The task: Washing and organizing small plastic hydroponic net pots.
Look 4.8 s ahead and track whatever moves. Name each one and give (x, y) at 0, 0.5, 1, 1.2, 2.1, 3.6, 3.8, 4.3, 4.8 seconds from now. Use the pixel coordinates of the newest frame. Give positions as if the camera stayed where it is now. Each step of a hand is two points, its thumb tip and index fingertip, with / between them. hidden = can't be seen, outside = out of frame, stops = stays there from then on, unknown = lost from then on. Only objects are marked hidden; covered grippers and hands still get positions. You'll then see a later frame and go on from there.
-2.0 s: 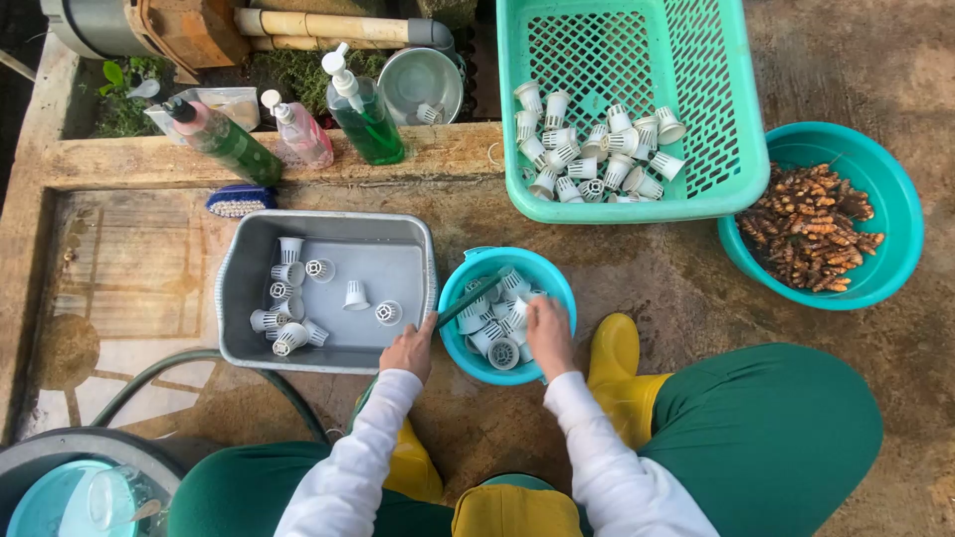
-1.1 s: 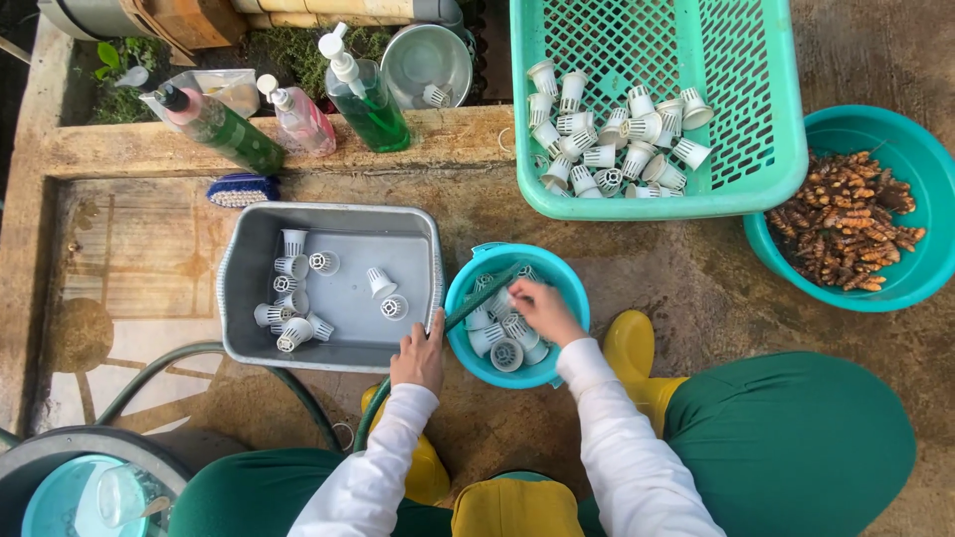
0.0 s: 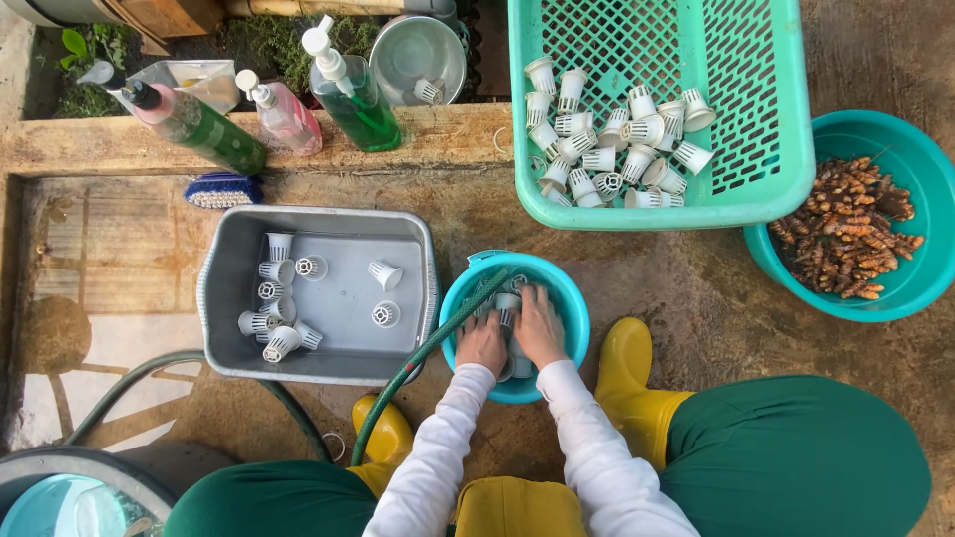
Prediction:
bunch of white net pots: hidden hidden hidden (523, 304) (585, 171) hidden hidden hidden hidden
left hand: (496, 332)/(494, 318) (506, 340)/(489, 309) (499, 336)/(493, 289) (495, 337)/(471, 298) (485, 353)/(485, 325) (490, 333)/(493, 321) (493, 321)/(486, 306) (514, 339)/(498, 307) (531, 343)/(510, 326)
right hand: (512, 310)/(521, 280) (511, 315)/(514, 302) (515, 305)/(515, 282) (522, 313)/(529, 286) (579, 230)/(624, 174) (519, 332)/(519, 295) (517, 332)/(532, 299) (532, 321)/(544, 313) (515, 320)/(527, 321)

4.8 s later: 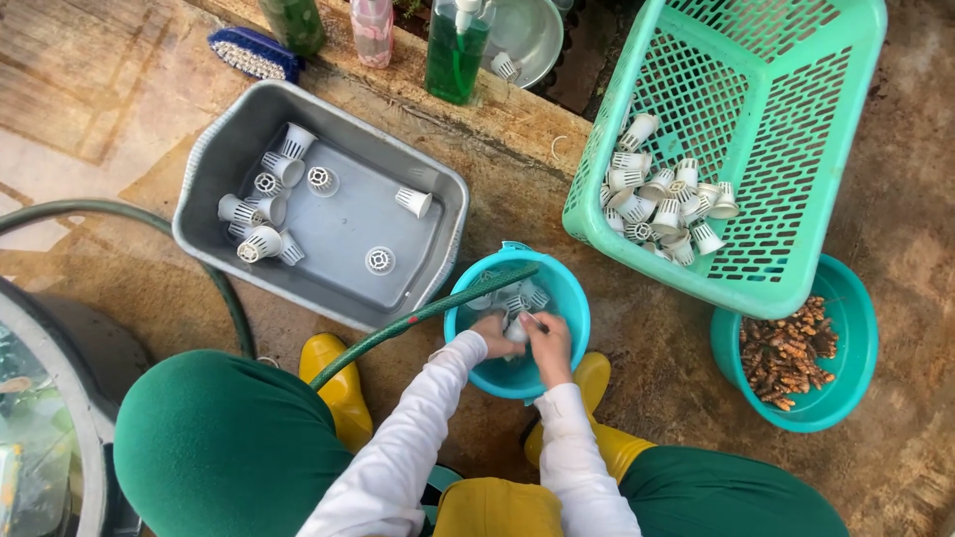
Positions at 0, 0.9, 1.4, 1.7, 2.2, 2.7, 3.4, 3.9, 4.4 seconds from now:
bunch of white net pots: (519, 328) (542, 365) (707, 188) (679, 156) hidden hidden hidden hidden hidden
bunch of white net pots: hidden (496, 307) (670, 156) (627, 142) (600, 146) hidden hidden hidden hidden
bunch of white net pots: hidden hidden hidden hidden hidden hidden (526, 331) (653, 184) hidden
left hand: (523, 343)/(504, 319) (530, 344)/(500, 296) (681, 221)/(682, 158) (609, 194)/(642, 163) (602, 215)/(616, 196) (501, 334)/(492, 298) (507, 302)/(509, 291) (491, 307)/(492, 292) (490, 324)/(485, 292)
right hand: (522, 317)/(529, 322) (524, 343)/(536, 324) (706, 187)/(723, 173) (607, 250)/(592, 250) (501, 285)/(506, 269) (523, 313)/(522, 305) (530, 323)/(529, 318) (604, 267)/(595, 256) (510, 310)/(521, 288)

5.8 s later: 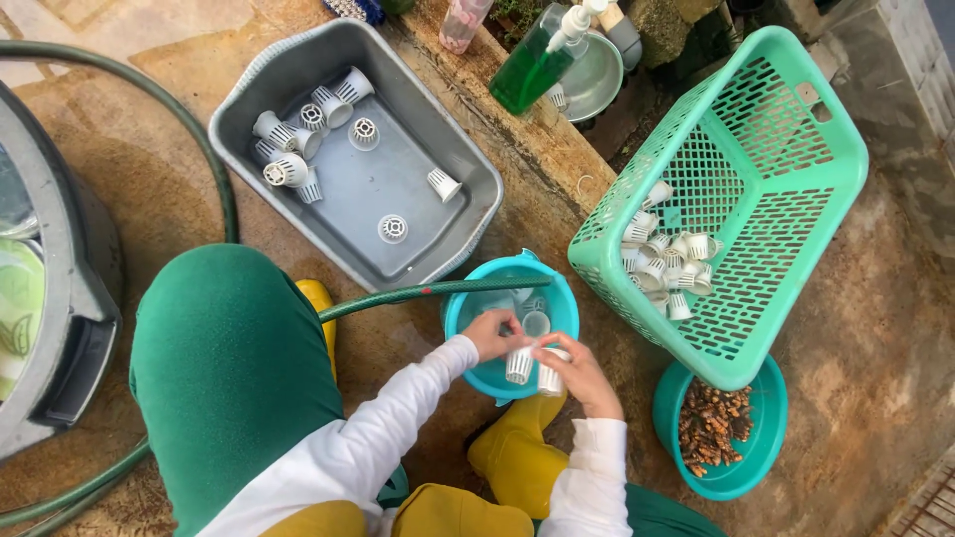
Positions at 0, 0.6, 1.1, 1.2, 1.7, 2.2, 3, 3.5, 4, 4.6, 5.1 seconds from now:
bunch of white net pots: (537, 368) (674, 260) hidden hidden hidden hidden hidden hidden hidden hidden hidden
bunch of white net pots: hidden hidden (527, 312) (544, 316) (536, 335) (529, 341) (678, 269) hidden hidden hidden hidden
bunch of white net pots: hidden hidden hidden hidden hidden hidden hidden hidden hidden (507, 335) (679, 284)
left hand: (527, 340)/(516, 340) (487, 320)/(499, 308) (492, 329)/(490, 290) (495, 328)/(492, 292) (492, 331)/(492, 320) (492, 344)/(498, 314) (497, 336)/(508, 313) (494, 320)/(504, 295) (490, 328)/(496, 306) (488, 322)/(497, 296) (489, 336)/(494, 301)
right hand: (536, 355)/(538, 349) (667, 300)/(683, 295) (522, 316)/(535, 298) (538, 319)/(541, 307) (533, 321)/(541, 320) (521, 335)/(526, 323) (574, 320)/(578, 310) (556, 321)/(550, 321) (497, 325)/(523, 317) (500, 348)/(516, 329) (673, 305)/(702, 303)

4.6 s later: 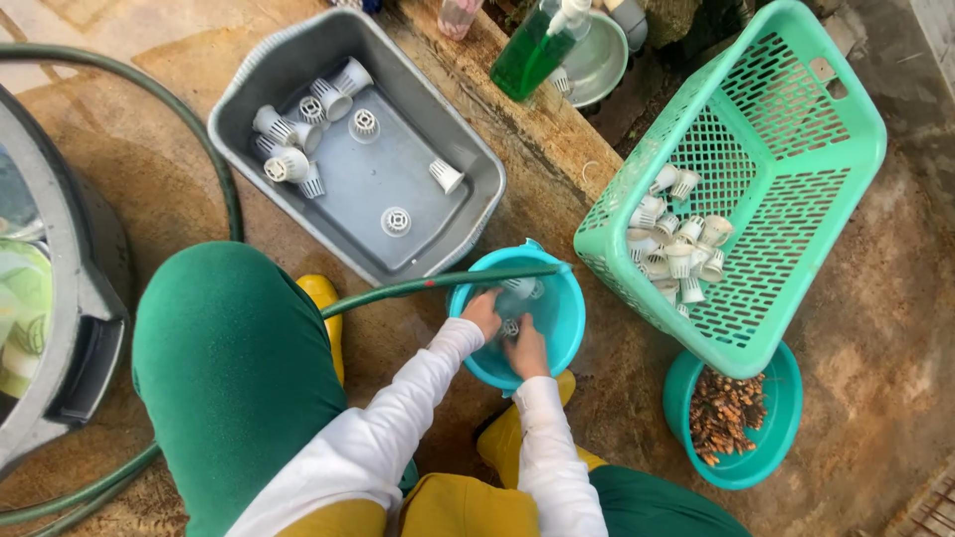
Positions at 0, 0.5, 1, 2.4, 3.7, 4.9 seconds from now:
bunch of white net pots: (512, 327) (685, 274) (672, 263) hidden hidden hidden
bunch of white net pots: hidden hidden hidden (532, 325) (715, 272) (707, 277)
left hand: (492, 314)/(501, 288) (493, 327)/(498, 293) (490, 334)/(492, 298) (510, 317)/(511, 290) (505, 300)/(513, 282) (499, 331)/(495, 302)
right hand: (504, 340)/(520, 320) (679, 295)/(708, 292) (506, 327)/(521, 303) (521, 339)/(539, 310) (694, 293)/(718, 283) (519, 330)/(527, 315)

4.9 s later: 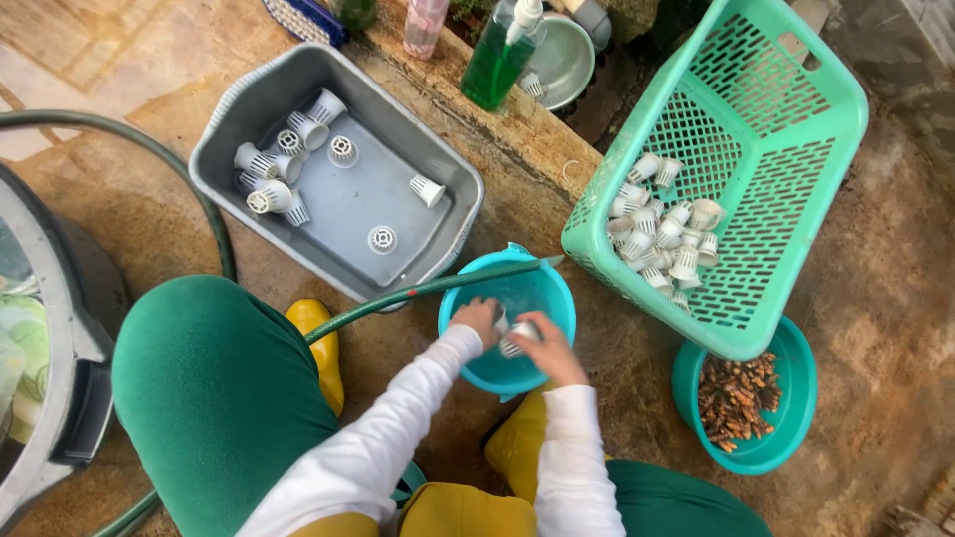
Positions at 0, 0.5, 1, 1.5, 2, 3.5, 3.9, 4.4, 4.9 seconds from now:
green garden hose: (397, 297) (397, 297) (397, 297) (382, 309) (398, 280) (398, 280) (398, 280) (335, 312) (261, 281)
bunch of white net pots: (516, 337) (611, 323) (683, 236) (683, 236) (683, 236) (683, 236) hidden hidden hidden
bunch of white net pots: hidden hidden hidden hidden hidden (601, 304) (669, 219) hidden hidden
left hand: (493, 339)/(487, 310) (603, 297)/(593, 264) (538, 259)/(530, 235) (443, 301)/(483, 275) (479, 317)/(495, 291) (605, 284)/(597, 272) (565, 199)/(568, 176) (399, 275)/(404, 264) (305, 243)/(294, 221)
right hand: (510, 337)/(517, 321) (632, 321)/(619, 301) (602, 307)/(598, 304) (498, 330)/(494, 322) (459, 338)/(464, 314) (594, 308)/(598, 283) (687, 275)/(723, 259) (465, 389)/(463, 356) (537, 361)/(528, 335)

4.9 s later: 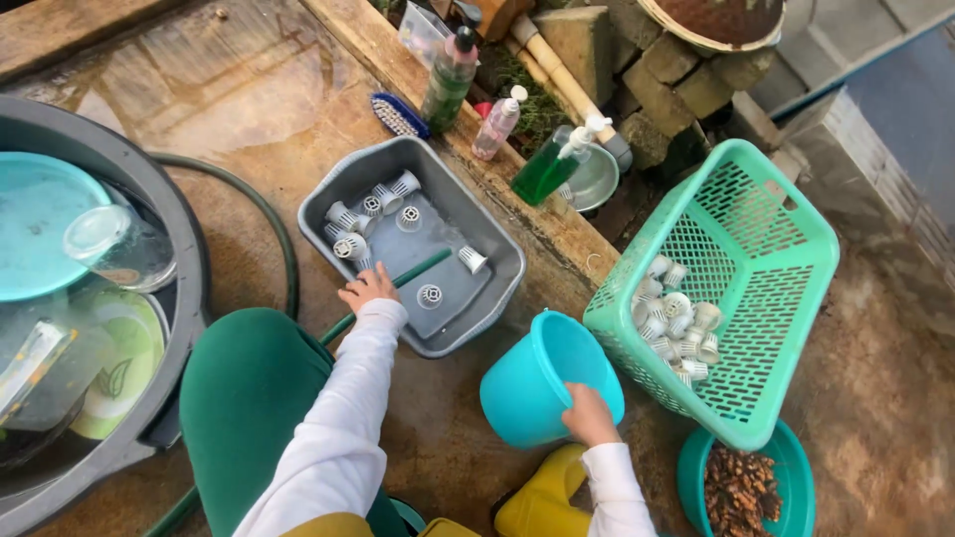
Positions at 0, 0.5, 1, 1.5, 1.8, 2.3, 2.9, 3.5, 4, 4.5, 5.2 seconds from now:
green garden hose: (373, 295) (368, 293) (405, 277) (423, 270) (434, 266) (435, 256) (432, 244) (365, 297) (430, 253) stops
small turquoise bucket: (549, 382) (543, 381) (522, 422) (516, 439) (518, 447) (545, 381) (549, 361) stops
white slotted net pot: (472, 258) (472, 258) (472, 258) (472, 258) (472, 258) (472, 258) (477, 282) (502, 317) (534, 362) stops
bunch of white net pots: (351, 246) (351, 246) (351, 246) (351, 246) (351, 246) (351, 246) (351, 246) (351, 246) (351, 246) (390, 270) (440, 300)
left hand: (385, 282)/(378, 263) (434, 248)/(427, 234) (425, 263)/(423, 251) (422, 269)/(419, 257) (425, 270)/(422, 261) (433, 261)/(435, 251) (440, 259)/(432, 224) (445, 257)/(445, 229) (415, 233)/(417, 208) (388, 237)/(392, 204) (408, 245)/(411, 215)
right hand: (571, 406)/(563, 383) (570, 386)/(561, 367) (558, 396)/(549, 390) (555, 394)/(547, 387) (569, 399)/(558, 392) (528, 445)/(529, 423) (446, 306)/(466, 272) (451, 324)/(453, 313) (518, 324)/(531, 309) (355, 258)/(360, 232) (436, 324)/(450, 285)

